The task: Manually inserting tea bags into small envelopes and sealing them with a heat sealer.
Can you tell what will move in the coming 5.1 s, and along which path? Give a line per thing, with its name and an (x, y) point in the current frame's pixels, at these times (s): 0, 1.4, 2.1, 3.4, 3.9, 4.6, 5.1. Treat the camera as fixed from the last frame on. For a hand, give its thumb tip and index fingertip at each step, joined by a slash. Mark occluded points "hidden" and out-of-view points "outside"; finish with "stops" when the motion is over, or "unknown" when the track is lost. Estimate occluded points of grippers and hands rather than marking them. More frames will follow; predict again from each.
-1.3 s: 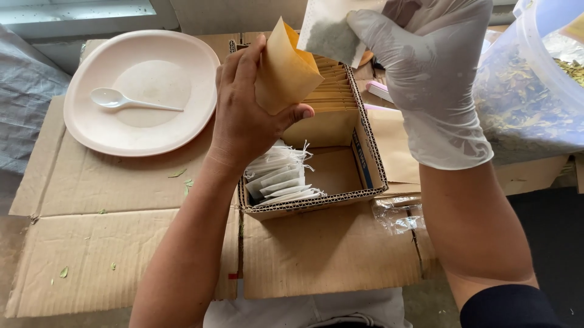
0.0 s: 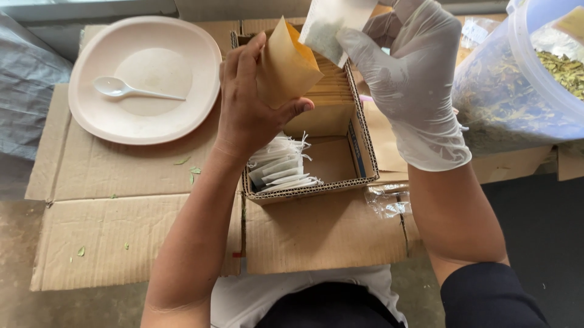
white tea bag: (333, 26) (338, 22) (310, 16) (313, 15) (301, 21) (303, 20) (303, 29)
right hand: (342, 31)/(369, 46) (361, 13)/(379, 34) (321, 44)/outside (322, 35)/(325, 10) (306, 75)/(301, 38) (302, 74)/(300, 45) (307, 66)/(303, 31)

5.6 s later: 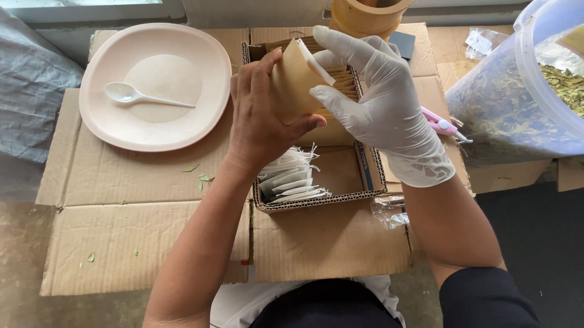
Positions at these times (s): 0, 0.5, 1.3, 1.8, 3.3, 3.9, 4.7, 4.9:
small brown paper envelope: (296, 83) (295, 80) (294, 84) (292, 85) (302, 50) stops
left hand: (328, 121)/(276, 54) (328, 120)/(275, 53) (317, 117)/(277, 56) (320, 116)/(276, 55) (318, 96)/(277, 22) (321, 95)/(281, 17) (315, 87)/(270, 16) (315, 87)/(269, 16)
right hand: (316, 89)/(318, 34) (316, 88)/(313, 33) (306, 99)/(318, 22) (309, 92)/(327, 12) (312, 56)/outside (313, 70)/outside (314, 72)/outside (314, 66)/outside

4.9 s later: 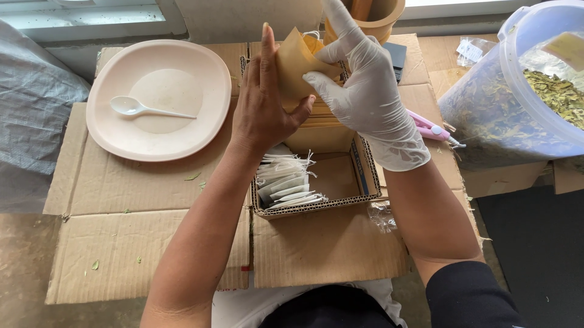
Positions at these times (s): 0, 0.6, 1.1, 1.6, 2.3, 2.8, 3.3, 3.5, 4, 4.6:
right hand: (309, 78)/(329, 1) (303, 80)/(321, 7) (303, 77)/(321, 7) (324, 50)/outside (322, 59)/(324, 10) (314, 82)/(311, 20) (318, 51)/(333, 9) (321, 51)/(334, 5) (323, 72)/(329, 2) (305, 93)/(318, 10)

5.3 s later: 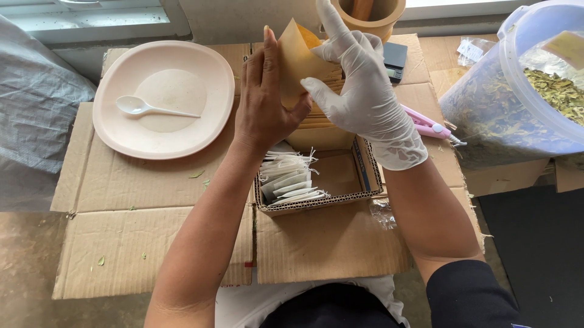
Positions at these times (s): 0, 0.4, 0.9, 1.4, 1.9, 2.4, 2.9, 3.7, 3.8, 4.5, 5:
small brown paper envelope: (300, 62) (299, 61) (298, 56) (298, 58) (306, 65) (314, 70) (318, 62) (323, 57) (319, 56) (321, 50) (319, 59)
left hand: (308, 94)/(267, 36) (309, 90)/(266, 35) (313, 88)/(258, 34) (322, 99)/(263, 37) (307, 95)/(276, 42) (308, 97)/(289, 48) (320, 105)/(282, 39) (296, 82)/(269, 39) (294, 81)/(265, 38) (287, 77)/(281, 82) (289, 78)/(279, 85)
right hand: (307, 83)/(328, 2) (312, 66)/outside (324, 49)/outside (319, 52)/outside (307, 90)/outside (302, 96)/outside (327, 77)/outside (331, 73)/outside (327, 74)/outside (331, 69)/outside (330, 68)/outside

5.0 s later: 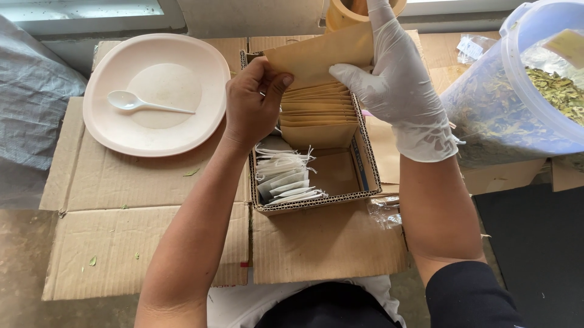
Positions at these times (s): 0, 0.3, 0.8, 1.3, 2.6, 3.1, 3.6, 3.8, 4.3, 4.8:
small brown paper envelope: (319, 55) (315, 48) (305, 58) (305, 52) (316, 105) (320, 120) (320, 119) (321, 116) (332, 138) (324, 112)
left hand: (288, 75)/(277, 82) (285, 74)/(274, 65) (293, 79)/(268, 44) (296, 79)/(261, 40) (302, 92)/(284, 65) (309, 99)/(294, 83) (310, 105)/(299, 97) (307, 96)/(294, 97) (308, 120)/(299, 94) (312, 104)/(297, 93)
right hand: (331, 65)/outside (321, 61)/outside (311, 66)/outside (335, 34)/(346, 20) (331, 72)/(327, 39) (341, 98)/(316, 74) (336, 108)/(321, 69) (339, 96)/(323, 66) (355, 114)/(332, 75) (345, 84)/(330, 53)

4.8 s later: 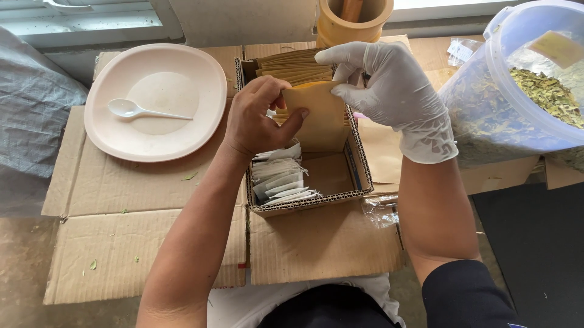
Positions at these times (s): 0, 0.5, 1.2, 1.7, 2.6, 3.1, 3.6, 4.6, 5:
small brown paper envelope: (316, 115) (309, 121) (314, 128) (310, 127) (314, 137) stops
pink mini heat sealer: (359, 116) (359, 116) (359, 116) (359, 116) (359, 116) (359, 116) (427, 102) (364, 77) (322, 92)
left hand: (304, 108)/(290, 98) (301, 118)/(298, 88) (307, 125)/(296, 100) (304, 127)/(296, 96) (316, 115)/(309, 78) (400, 117)/(380, 93) (438, 119)/(395, 113) (348, 96)/(345, 41) (304, 138)/(283, 86)
right hand: (335, 88)/(320, 59) (332, 98)/(307, 71) (325, 112)/(308, 77) (331, 100)/(311, 79) (322, 112)/(315, 75) (413, 106)/(406, 88) (413, 127)/(404, 109) (380, 109)/(374, 59) (336, 110)/(324, 79)

